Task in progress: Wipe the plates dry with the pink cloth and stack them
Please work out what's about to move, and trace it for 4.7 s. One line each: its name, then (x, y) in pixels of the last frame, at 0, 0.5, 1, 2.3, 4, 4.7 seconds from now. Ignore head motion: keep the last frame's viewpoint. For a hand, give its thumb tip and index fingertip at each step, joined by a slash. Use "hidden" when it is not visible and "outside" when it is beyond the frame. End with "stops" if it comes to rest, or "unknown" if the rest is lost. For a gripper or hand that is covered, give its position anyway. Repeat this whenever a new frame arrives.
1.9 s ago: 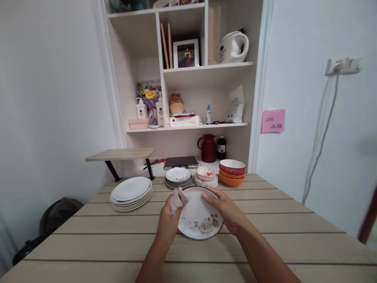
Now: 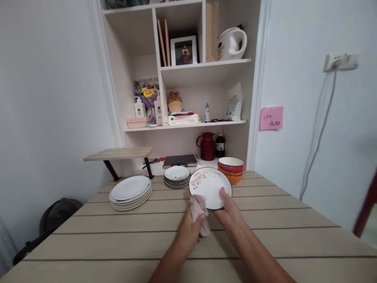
dark-rimmed floral plate: (210, 188) (198, 201) hidden (188, 217) (195, 201) (192, 195)
pink cloth: (199, 211) (188, 202) (196, 200) (188, 198) (172, 207) (181, 225)
left hand: (204, 213)/(198, 203) (190, 211)/(177, 188) (188, 210)/(190, 193) (182, 207)/(182, 191) (168, 194)/(170, 188) (179, 198)/(182, 197)
right hand: (220, 186)/(214, 185) (206, 193)/(199, 195) unknown

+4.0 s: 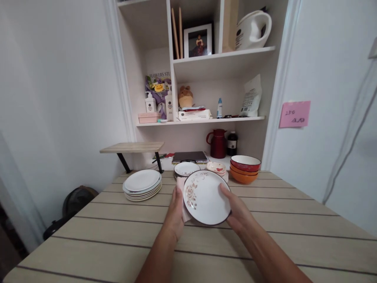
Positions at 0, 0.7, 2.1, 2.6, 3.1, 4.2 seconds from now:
dark-rimmed floral plate: (207, 197) (204, 191) (196, 183) (192, 175) (188, 169) (187, 165)
pink cloth: (183, 201) (193, 219) hidden (180, 202) (183, 200) (178, 202)
left hand: (180, 188)/(181, 183) (191, 192)/(193, 192) unknown
right hand: (217, 186)/(211, 187) (213, 187)/(209, 185) (208, 185)/(210, 192) unknown

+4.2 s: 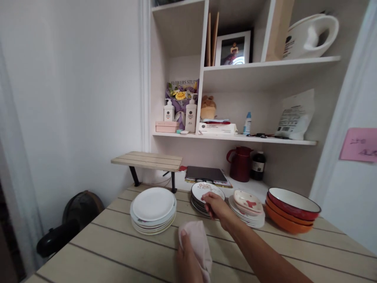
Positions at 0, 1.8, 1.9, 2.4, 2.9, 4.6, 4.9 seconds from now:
pink cloth: (198, 244) (207, 246) (206, 246) outside (214, 267) (202, 238) (201, 236)
plain white plate: (153, 204) (187, 194) (197, 192) (261, 256) (265, 270) (256, 270) (257, 269)
left hand: (181, 231)/(191, 237) (199, 230)/(199, 229) (195, 228)/(196, 227) (223, 245)/(223, 233) (231, 253)/(211, 227) (221, 251)/(205, 226) (220, 250)/(205, 226)
right hand: (203, 197)/(203, 201) (199, 198)/(199, 187) (211, 200)/(211, 187) (277, 262)/(267, 229) outside/(248, 243) (265, 282)/(245, 247) outside/(249, 245)

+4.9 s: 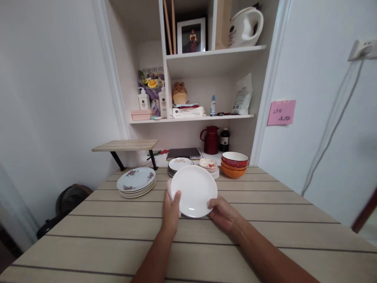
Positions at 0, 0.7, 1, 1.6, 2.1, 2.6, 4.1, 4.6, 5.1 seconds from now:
pink cloth: (169, 189) (170, 184) (194, 192) (203, 203) (185, 186) (187, 188) (192, 190) (198, 199) (202, 195)
plain white plate: (194, 191) (199, 188) (198, 190) (190, 200) (195, 195) (192, 199) (205, 185) (191, 198) (201, 191)
left hand: (180, 192)/(173, 184) (171, 192)/(165, 181) (196, 206)/(193, 186) (199, 208)/(204, 192) (185, 197)/(191, 188) (193, 202)/(201, 193) (193, 204)/(200, 194) (203, 210)/(213, 202) (168, 186)/(163, 181)
right hand: (206, 205)/(199, 186) (209, 188)/(207, 187) (209, 187)/(203, 187) (204, 188)/(196, 191) (209, 187)/(200, 190) (206, 188)/(198, 193) (218, 182)/(209, 181) (205, 190)/(196, 192) (213, 188)/(205, 187)

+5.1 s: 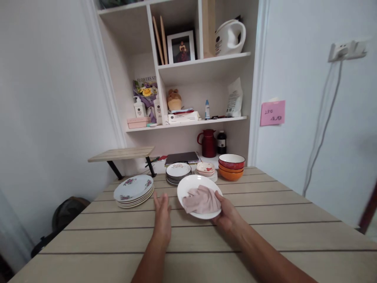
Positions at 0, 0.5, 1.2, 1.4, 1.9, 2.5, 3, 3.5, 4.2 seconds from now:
pink cloth: (200, 200) (199, 217) (189, 203) (194, 191) (191, 207) (191, 210) (197, 189) (201, 188) (189, 203)
plain white plate: (200, 197) (196, 209) (198, 214) (202, 219) (186, 202) (189, 202) (201, 216) (200, 213) (201, 213)
left hand: (165, 194)/(161, 189) (183, 201)/(194, 199) (185, 201)/(196, 199) (188, 203)/(197, 200) (173, 197)/(184, 192) (176, 198)/(188, 192) (190, 207)/(198, 202) (187, 204)/(195, 197) (187, 203)/(193, 198)
right hand: (211, 192)/(203, 192) (205, 193)/(201, 196) (196, 213)/(186, 197) (201, 203)/(192, 192) (202, 218)/(195, 212) (202, 219)/(194, 212) (205, 200)/(195, 193) (209, 199)/(201, 191) (197, 216)/(186, 202)

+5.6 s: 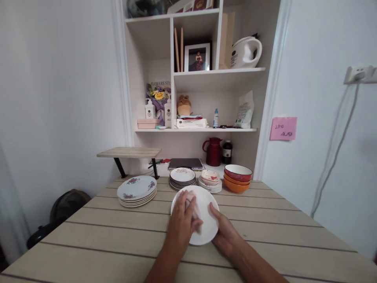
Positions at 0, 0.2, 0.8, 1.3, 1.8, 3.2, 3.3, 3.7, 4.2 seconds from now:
pink cloth: (194, 212) (192, 208) (180, 198) (207, 213) (177, 200) (194, 207) (184, 201) (202, 213) (195, 206)
plain white plate: (196, 215) (193, 216) (192, 216) (205, 202) (198, 209) (192, 217) (186, 222) (191, 217) (209, 200)
left hand: (199, 220)/(195, 198) (198, 221)/(195, 199) (182, 206)/(184, 190) (210, 227)/(213, 209) (177, 206)/(178, 192) (190, 214)/(198, 196) (185, 208)/(188, 191) (200, 220)/(206, 202) (195, 214)/(201, 199)
right hand: (208, 202)/(196, 204) (208, 202)/(195, 206) (204, 204)/(192, 206) (218, 196)/(203, 198) (211, 200)/(201, 202) (206, 202)/(193, 204) (202, 204)/(188, 207) (208, 200)/(193, 203) (228, 191)/(210, 191)

